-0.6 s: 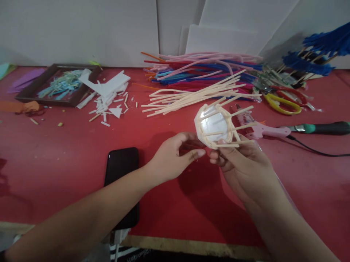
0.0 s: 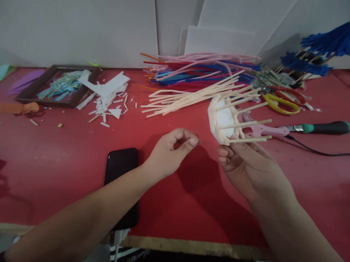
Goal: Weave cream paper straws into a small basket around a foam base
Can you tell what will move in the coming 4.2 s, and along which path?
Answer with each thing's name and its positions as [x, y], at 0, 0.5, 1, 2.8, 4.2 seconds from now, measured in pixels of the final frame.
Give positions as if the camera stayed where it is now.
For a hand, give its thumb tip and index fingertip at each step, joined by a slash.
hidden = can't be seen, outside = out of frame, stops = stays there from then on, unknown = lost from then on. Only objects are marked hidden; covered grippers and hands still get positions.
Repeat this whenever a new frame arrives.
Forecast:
small cream straw basket with white foam base: [225, 120] [212, 144] [204, 160] [202, 161] [197, 151]
single cream paper straw: hidden hidden hidden [293, 143] [238, 148]
left hand: [200, 139]/[196, 145] [173, 119]/[174, 118] [161, 115]/[156, 126] [193, 165]/[195, 133] [189, 150]/[188, 136]

